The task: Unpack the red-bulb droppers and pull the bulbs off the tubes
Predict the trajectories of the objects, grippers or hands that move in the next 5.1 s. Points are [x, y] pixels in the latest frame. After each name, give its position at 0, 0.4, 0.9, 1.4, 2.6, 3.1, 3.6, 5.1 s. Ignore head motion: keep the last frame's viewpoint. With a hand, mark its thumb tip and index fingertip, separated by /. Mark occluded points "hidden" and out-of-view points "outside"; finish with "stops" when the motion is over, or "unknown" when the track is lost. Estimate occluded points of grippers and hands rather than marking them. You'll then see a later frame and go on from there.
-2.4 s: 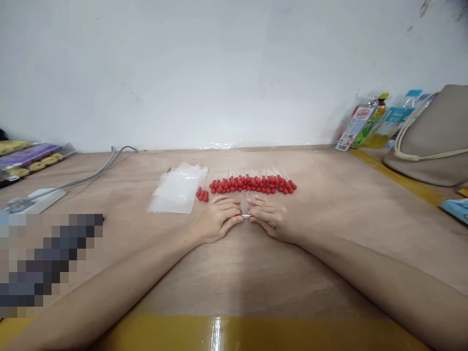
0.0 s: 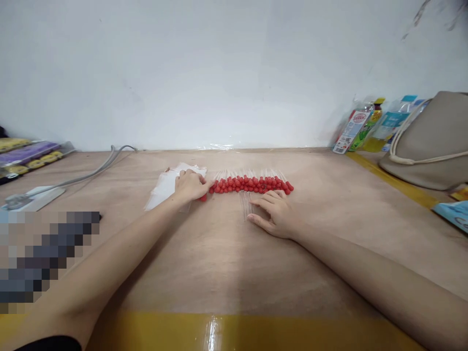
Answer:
red rubber bulb: [211, 185] [211, 171] [236, 207] [241, 211] [237, 219] [201, 180] [199, 192] hidden
clear dropper tube: [217, 175] [218, 158] [248, 206] [248, 211] [246, 219] [254, 198] [254, 202] hidden
left hand: [214, 183]/[206, 186] [211, 175]/[206, 180] [232, 211]/[229, 210] [245, 216]/[244, 210] [240, 222]/[242, 223] [201, 186]/[207, 180] [200, 184]/[196, 183] [228, 208]/[226, 208]
right hand: [250, 217]/[250, 205] [253, 210]/[254, 193] [251, 214]/[246, 199] [252, 214]/[246, 211] [258, 224]/[245, 217] [266, 206]/[257, 198] [263, 203]/[257, 200] [254, 223]/[249, 204]

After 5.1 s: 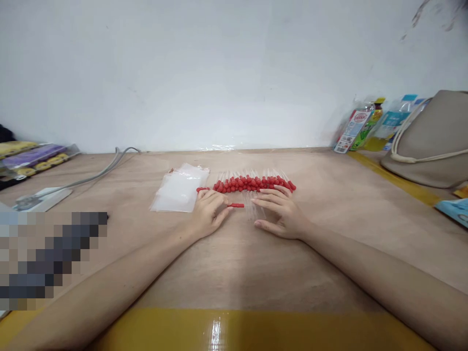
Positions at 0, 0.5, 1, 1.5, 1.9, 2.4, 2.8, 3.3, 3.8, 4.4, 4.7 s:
red rubber bulb: [237, 206] [240, 210] [246, 211] [246, 214] [245, 218] [234, 207] [189, 174] [200, 191] hidden hidden hidden
clear dropper tube: [251, 206] [254, 210] [254, 211] [253, 214] [253, 218] [255, 205] [261, 197] [258, 204] hidden hidden hidden
red rubber bulb: hidden hidden hidden hidden hidden hidden hidden hidden [217, 184] [215, 170] [231, 205]
clear dropper tube: hidden hidden hidden hidden hidden hidden hidden hidden [222, 176] [222, 158] [247, 199]
left hand: [231, 207]/[229, 207] [242, 214]/[240, 206] [251, 214]/[251, 210] [248, 217]/[250, 218] [246, 219]/[247, 220] [234, 207]/[233, 208] [193, 175]/[196, 166] [201, 181]/[200, 192] [217, 180]/[211, 184] [215, 173]/[210, 180] [227, 206]/[224, 209]
right hand: [257, 222]/[252, 203] [257, 212]/[253, 210] [255, 215]/[249, 210] [258, 219]/[250, 216] [260, 221]/[250, 217] [264, 211]/[256, 205] [273, 204]/[266, 201] [265, 205]/[263, 204] [259, 210]/[259, 202] [263, 205]/[260, 200] [263, 208]/[264, 183]

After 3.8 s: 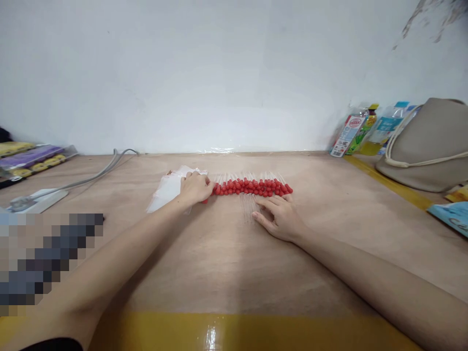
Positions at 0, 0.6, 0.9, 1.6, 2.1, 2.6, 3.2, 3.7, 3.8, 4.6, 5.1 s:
red rubber bulb: [215, 186] [212, 173] [228, 208] [233, 214] [240, 216] [239, 218] [237, 221] [207, 186] [195, 179] [196, 192] hidden
clear dropper tube: [220, 178] [220, 161] [244, 202] [247, 213] [247, 216] [246, 219] [246, 221] [256, 201] [258, 201] [253, 206] hidden
left hand: [214, 183]/[209, 187] [212, 176]/[208, 183] [224, 209]/[222, 212] [238, 220]/[240, 209] [241, 219]/[244, 215] [240, 221]/[242, 222] [237, 223]/[241, 224] [207, 191]/[212, 186] [197, 183]/[200, 178] [201, 182]/[197, 184] [233, 191]/[226, 185]
right hand: [255, 213]/[256, 205] [260, 208]/[257, 203] [259, 211]/[261, 186] [251, 215]/[247, 212] [251, 219]/[244, 216] [254, 222]/[244, 219] [259, 223]/[246, 219] [268, 207]/[260, 200] [268, 207]/[261, 200] [260, 211]/[256, 206] [255, 218]/[250, 204]

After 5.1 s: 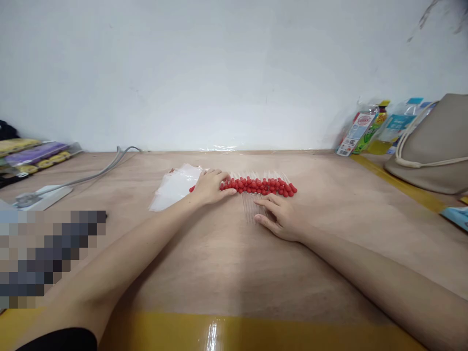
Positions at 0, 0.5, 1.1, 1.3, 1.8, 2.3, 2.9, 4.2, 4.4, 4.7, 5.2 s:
red rubber bulb: [223, 182] [221, 170] [234, 208] [235, 211] [241, 214] [242, 217] [240, 220] [193, 185] [197, 190] hidden hidden
clear dropper tube: hidden [234, 163] [249, 209] [251, 212] [249, 214] [249, 217] [250, 220] [265, 202] [261, 207] hidden hidden
red rubber bulb: hidden hidden hidden hidden hidden hidden hidden [215, 190] [215, 190] [215, 189] [223, 199]
left hand: [236, 190]/[229, 183] [223, 175]/[223, 174] [224, 212]/[229, 209] [231, 218]/[236, 207] [243, 218]/[245, 214] [244, 219]/[246, 221] [241, 221]/[247, 223] [200, 185]/[196, 183] [200, 179]/[196, 182] [212, 183]/[210, 185] [214, 179]/[207, 182]
right hand: [258, 218]/[253, 204] [260, 214]/[255, 200] [258, 216]/[253, 206] [259, 215]/[254, 214] [254, 219]/[248, 214] [257, 222]/[248, 220] [262, 223]/[251, 219] [271, 207]/[266, 202] [265, 209]/[263, 203] [260, 213]/[261, 202] [270, 201]/[265, 205]

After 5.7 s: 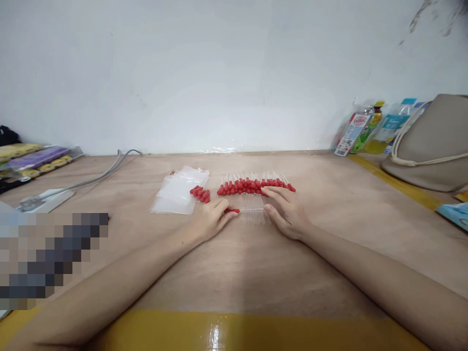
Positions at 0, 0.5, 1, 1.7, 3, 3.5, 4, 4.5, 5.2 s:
red rubber bulb: [233, 211] [240, 213] [243, 214] [241, 217] [197, 191] hidden hidden hidden hidden
clear dropper tube: [252, 210] [252, 213] [250, 215] [251, 217] [265, 205] hidden hidden hidden hidden
red rubber bulb: hidden hidden hidden hidden [221, 190] [221, 187] [233, 203] [243, 211] [246, 216]
clear dropper tube: hidden hidden hidden hidden hidden [226, 178] [250, 199] [256, 211] [252, 216]
left hand: [236, 213]/[232, 213] [241, 217]/[236, 216] [246, 217]/[246, 216] [241, 218]/[245, 218] [199, 181]/[197, 184] [224, 188]/[218, 189] [228, 206]/[227, 203] [239, 215]/[240, 209] [248, 218]/[250, 216]
right hand: [267, 207]/[262, 190] [256, 218]/[250, 209] [256, 218]/[247, 212] [264, 221]/[253, 216] [268, 207]/[266, 203] [264, 210]/[262, 200] [265, 211]/[265, 185] [261, 213]/[256, 213] [256, 219]/[248, 216]

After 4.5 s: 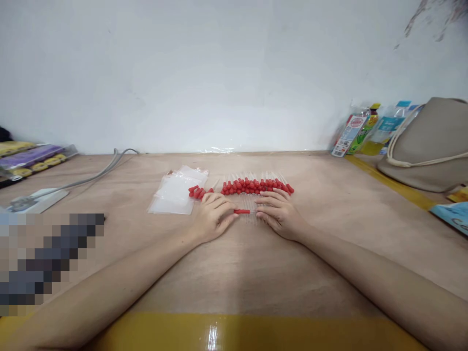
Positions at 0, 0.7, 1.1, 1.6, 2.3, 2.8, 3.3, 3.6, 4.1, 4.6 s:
red rubber bulb: [241, 212] [245, 216] [244, 218] [242, 225] [208, 187] [201, 189] hidden hidden hidden hidden
clear dropper tube: [255, 212] [251, 216] [250, 219] [250, 225] [266, 199] [269, 199] [268, 202] [266, 208] hidden hidden
red-bulb dropper: hidden hidden hidden hidden hidden hidden hidden [213, 181] [219, 185] [235, 210]
left hand: [238, 215]/[239, 209] [246, 218]/[248, 216] [245, 221]/[247, 222] [244, 228]/[244, 227] [208, 191]/[213, 185] [212, 186]/[207, 191] [215, 190]/[209, 192] [210, 182]/[207, 190] [219, 188]/[217, 191] [236, 216]/[232, 211]
right hand: [259, 214]/[255, 213] [255, 219]/[246, 216] [257, 223]/[249, 221] [263, 225]/[250, 224] [276, 205]/[269, 198] [278, 205]/[273, 202] [276, 204]/[270, 202] [270, 209]/[267, 204] [264, 214]/[263, 205] [262, 215]/[257, 199]

